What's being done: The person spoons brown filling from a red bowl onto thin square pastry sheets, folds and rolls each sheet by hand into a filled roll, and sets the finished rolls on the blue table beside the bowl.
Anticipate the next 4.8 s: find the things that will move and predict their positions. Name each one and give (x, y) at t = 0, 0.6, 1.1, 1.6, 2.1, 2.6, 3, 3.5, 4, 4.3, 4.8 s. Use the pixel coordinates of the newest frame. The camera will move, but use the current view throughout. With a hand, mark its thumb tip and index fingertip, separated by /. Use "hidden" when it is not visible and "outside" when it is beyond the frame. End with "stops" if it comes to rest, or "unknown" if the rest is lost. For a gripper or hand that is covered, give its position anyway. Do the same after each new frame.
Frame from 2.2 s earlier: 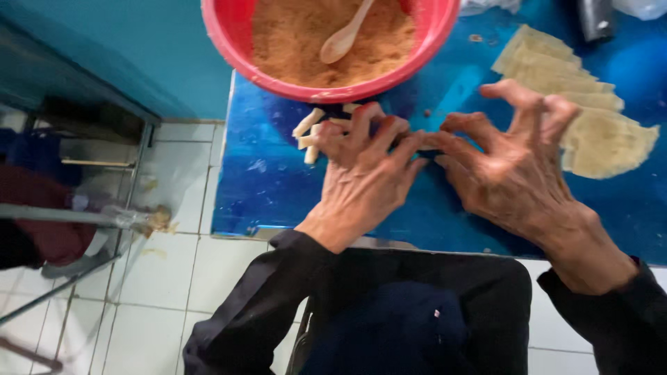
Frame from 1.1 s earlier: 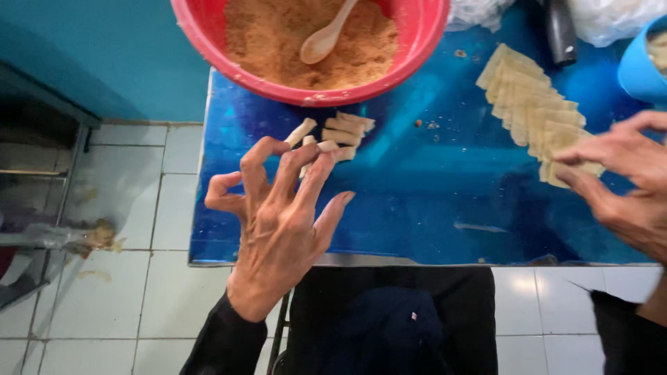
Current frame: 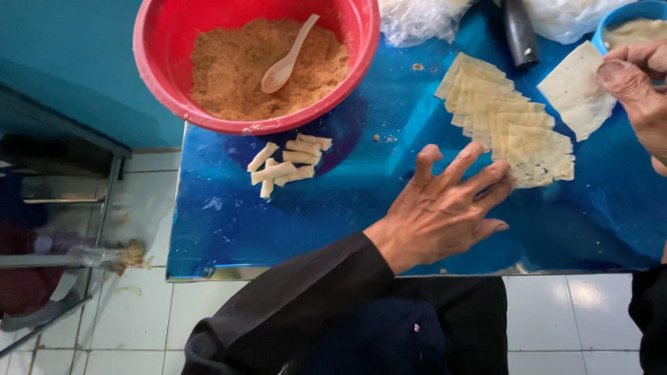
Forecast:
white plastic spoon: (289, 58) (289, 58) (284, 36) (303, 18) (282, 32) (399, 65) (435, 166) (427, 181) (440, 184) (473, 139) (292, 92)
thin pastry wrapper: (578, 91) (378, 178) (366, 176) (353, 169) (357, 173) (362, 186) (372, 193) (378, 196) (374, 198) (369, 200) (376, 198)
left hand: (499, 227)/(509, 183) (364, 209)/(368, 189) (346, 199)/(353, 185) (335, 191)/(337, 187) (339, 190)/(337, 178) (344, 203)/(329, 183) (349, 207)/(341, 196) (353, 209)/(346, 199) (337, 208)/(344, 197) (342, 202)/(347, 182) (346, 212)/(342, 210)
right hand: (602, 67)/(601, 69) (378, 208)/(380, 193) (316, 17)/(318, 8) (325, 11)/(325, 14) (288, 6)/(295, 11) (431, 58)/(422, 64) (471, 162)/(464, 154) (469, 191)/(463, 179) (496, 209)/(479, 193) (510, 170)/(496, 151) (356, 99)/(334, 86)

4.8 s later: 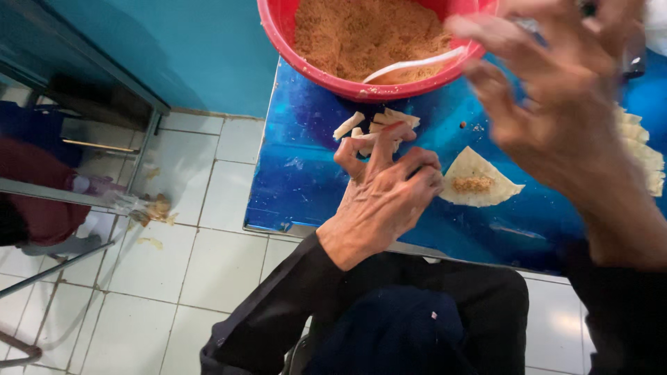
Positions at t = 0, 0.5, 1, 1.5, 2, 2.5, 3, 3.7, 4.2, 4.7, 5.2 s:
thin pastry wrapper: (476, 180) (477, 183) (479, 183) (478, 182) (474, 180) (474, 170) (475, 173) (473, 170) (479, 169) (477, 163) (476, 159)
left hand: (433, 191)/(431, 188) (442, 194)/(447, 184) (461, 193)/(464, 180) (454, 194)/(464, 178) (455, 193)/(456, 187) (456, 196)/(468, 178) (452, 184)/(474, 171) (453, 182)/(467, 171) (455, 181)/(467, 164) (459, 172)/(462, 158) (447, 170)/(465, 137)
right hand: (488, 79)/(472, 63) (515, 203)/(536, 191) (509, 204)/(522, 190) (498, 202)/(504, 175) (490, 209)/(486, 186) (486, 196)/(486, 181) (488, 188)/(491, 167) (484, 190)/(487, 171) (493, 189)/(496, 172) (489, 183)/(499, 167) (494, 183)/(491, 156)

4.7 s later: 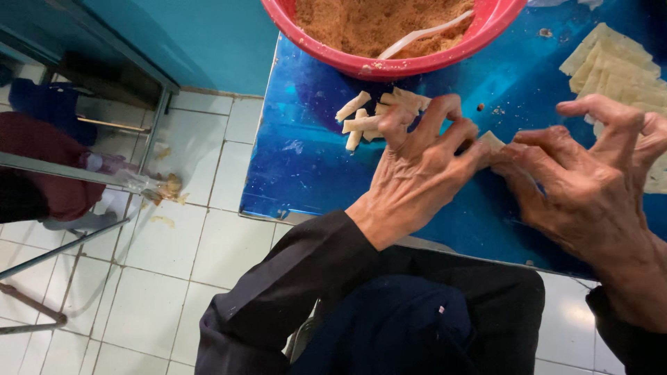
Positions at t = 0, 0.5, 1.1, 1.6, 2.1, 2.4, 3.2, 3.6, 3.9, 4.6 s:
thin pastry wrapper: (492, 148) (491, 143) (494, 124) (491, 149) (421, 139) (369, 140) (346, 168) stops
thin pastry wrapper: hidden hidden hidden hidden (660, 159) (656, 159) outside (548, 127) (493, 153) (487, 141)
left hand: (470, 157)/(475, 142) (458, 155)/(480, 118) (447, 132)/(475, 90) (461, 158)/(475, 134) (402, 141)/(404, 130) (359, 143)/(359, 121) (599, 225)/(646, 166) (478, 174)/(500, 124) (445, 196)/(454, 169) (444, 182)/(451, 164)
right hand: (504, 170)/(517, 152) (509, 170)/(508, 140) (499, 153)/(510, 110) (497, 172)/(499, 141) (646, 181)/(646, 170) (649, 186)/(658, 177) outside (568, 142)/(575, 134) (503, 188)/(512, 172) (451, 23)/(462, 3)

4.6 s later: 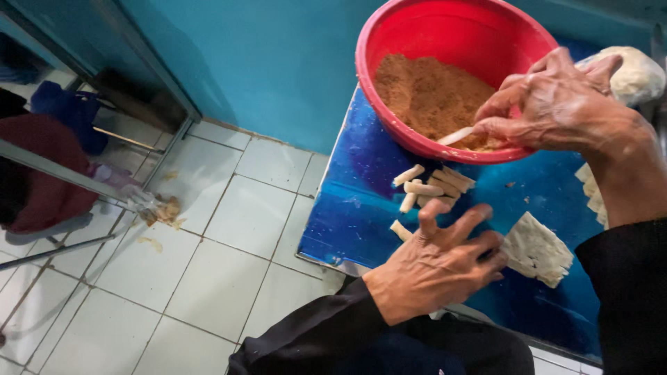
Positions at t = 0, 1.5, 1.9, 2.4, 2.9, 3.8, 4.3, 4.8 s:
white plastic spoon: (471, 131) (606, 239) (579, 257) (555, 254) (575, 264) (459, 153) stops
thin pastry wrapper: (535, 250) (541, 266) (545, 270) (545, 270) (544, 271) (540, 271) (532, 267) (538, 270)
left hand: (489, 277)/(497, 262) (492, 291)/(498, 276) (494, 292)/(500, 275) (493, 292)/(499, 275) (494, 293)/(499, 278) (491, 272)/(486, 267) (497, 276)/(497, 257) (506, 271)/(513, 263)
right hand: (491, 137)/(498, 122) (618, 241)/(617, 236) (596, 267)/(601, 251) (587, 273)/(595, 260) (606, 284)/(616, 276) (557, 196)/(559, 171) (561, 282)/(583, 279) (565, 280)/(584, 276)

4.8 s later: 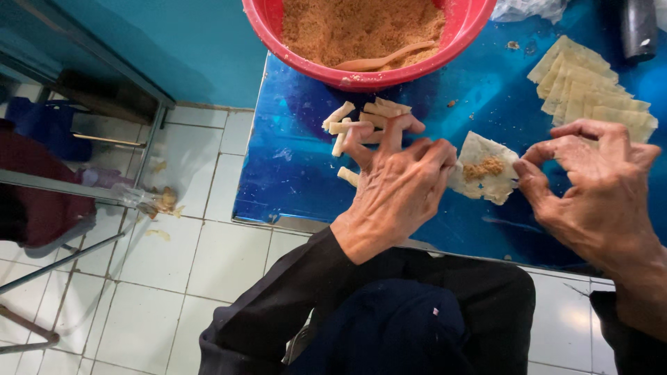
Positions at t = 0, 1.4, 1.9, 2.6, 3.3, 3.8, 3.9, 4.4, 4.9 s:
thin pastry wrapper: (484, 169) (485, 167) (480, 156) (482, 157) (479, 151) (479, 150) stops
left hand: (443, 174)/(448, 165) (460, 184)/(470, 171) (454, 173)/(475, 156) (461, 171)/(488, 158) (456, 170)/(487, 141) (462, 166)/(475, 154) (462, 166)/(480, 150) (461, 161)/(475, 150) (461, 159)/(470, 148)
right hand: (519, 175)/(537, 167) (521, 204)/(504, 181) (505, 184)/(504, 162) (504, 189)/(503, 168) (501, 178)/(498, 156) (500, 172)/(497, 154) (485, 174)/(490, 154) (497, 185)/(500, 156) (500, 168)/(506, 145)

